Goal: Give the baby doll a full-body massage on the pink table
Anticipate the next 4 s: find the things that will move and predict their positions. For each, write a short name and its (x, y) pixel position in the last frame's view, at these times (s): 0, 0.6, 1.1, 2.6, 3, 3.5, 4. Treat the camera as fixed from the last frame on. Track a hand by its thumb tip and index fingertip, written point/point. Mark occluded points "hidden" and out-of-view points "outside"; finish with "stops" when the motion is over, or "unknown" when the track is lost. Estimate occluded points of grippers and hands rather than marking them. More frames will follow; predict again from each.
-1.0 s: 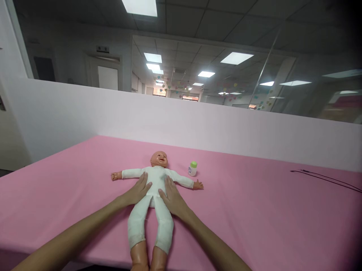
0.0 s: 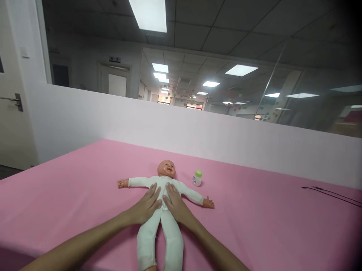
left hand: (162, 200)/(160, 187) (159, 190)/(152, 180) (169, 187)/(163, 178) (142, 246)/(147, 223) (149, 227)/(153, 216) unknown
right hand: (163, 196)/(165, 185) (169, 189)/(171, 181) (166, 188)/(164, 179) (193, 189)/(194, 195) (194, 190)/(198, 197) (198, 191)/(203, 201) (200, 179)/(201, 183)

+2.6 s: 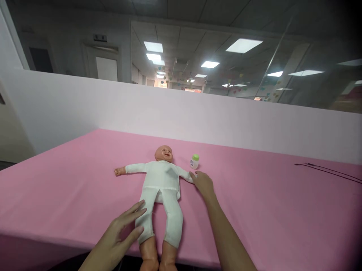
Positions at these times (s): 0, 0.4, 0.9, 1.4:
left hand: (140, 228)/(145, 207) (147, 211)/(151, 201) unknown
right hand: (191, 174)/(193, 180) (192, 175)/(196, 181) (196, 176)/(201, 185) (198, 164)/(199, 168)

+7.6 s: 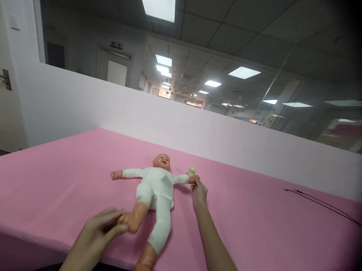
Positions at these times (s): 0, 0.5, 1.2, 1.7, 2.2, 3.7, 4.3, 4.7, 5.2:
left hand: (131, 219)/(129, 224) (138, 200)/(137, 205) (122, 244)/(121, 252) (148, 194)/(150, 193) (132, 230)/(132, 235) (133, 170)/(129, 163) (130, 173)/(126, 173) (133, 160)/(128, 164) (157, 176)/(156, 175)
right hand: (194, 175)/(194, 180) (180, 173)/(179, 177) (199, 173)/(197, 178) (177, 173)/(178, 178) (195, 172)/(194, 177) unknown

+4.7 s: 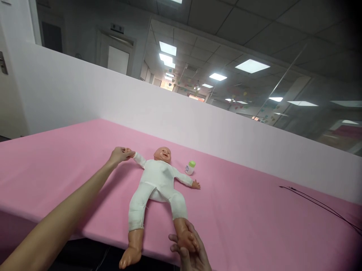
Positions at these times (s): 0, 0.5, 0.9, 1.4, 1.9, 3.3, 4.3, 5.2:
left hand: (135, 152)/(129, 155) (158, 168)/(157, 167) (134, 151)/(132, 156) (156, 168)/(153, 167) (140, 152)/(138, 155) (146, 157)/(143, 158) (136, 152)/(135, 157) (138, 152)/(137, 155)
right hand: (183, 243)/(187, 226) (167, 177)/(166, 173) (185, 248)/(183, 230) (165, 178)/(164, 175) (181, 248)/(181, 230) (171, 205)/(171, 196) (176, 252)/(174, 239) (174, 246)/(173, 236)

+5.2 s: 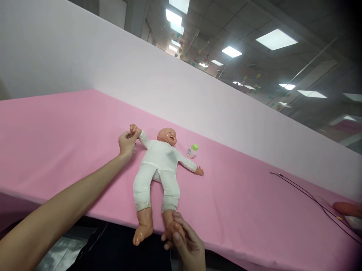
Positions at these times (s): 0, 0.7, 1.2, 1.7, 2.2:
left hand: (140, 131)/(138, 135) (138, 132)/(135, 137) (160, 154)/(158, 152) (139, 131)/(137, 135) (155, 143)/(151, 144)
right hand: (180, 231)/(177, 219) (177, 227)/(176, 214) (170, 166)/(168, 162) (180, 226)/(177, 212) (167, 186)/(169, 176)

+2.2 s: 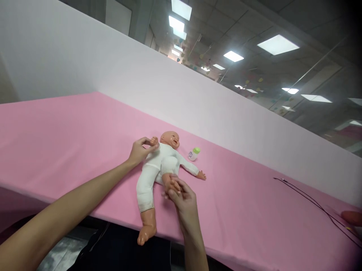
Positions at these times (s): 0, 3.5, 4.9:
baby doll in white onesie: (161, 166) (172, 184) hidden
right hand: (169, 188)/(171, 178) (207, 162)/(176, 163) unknown

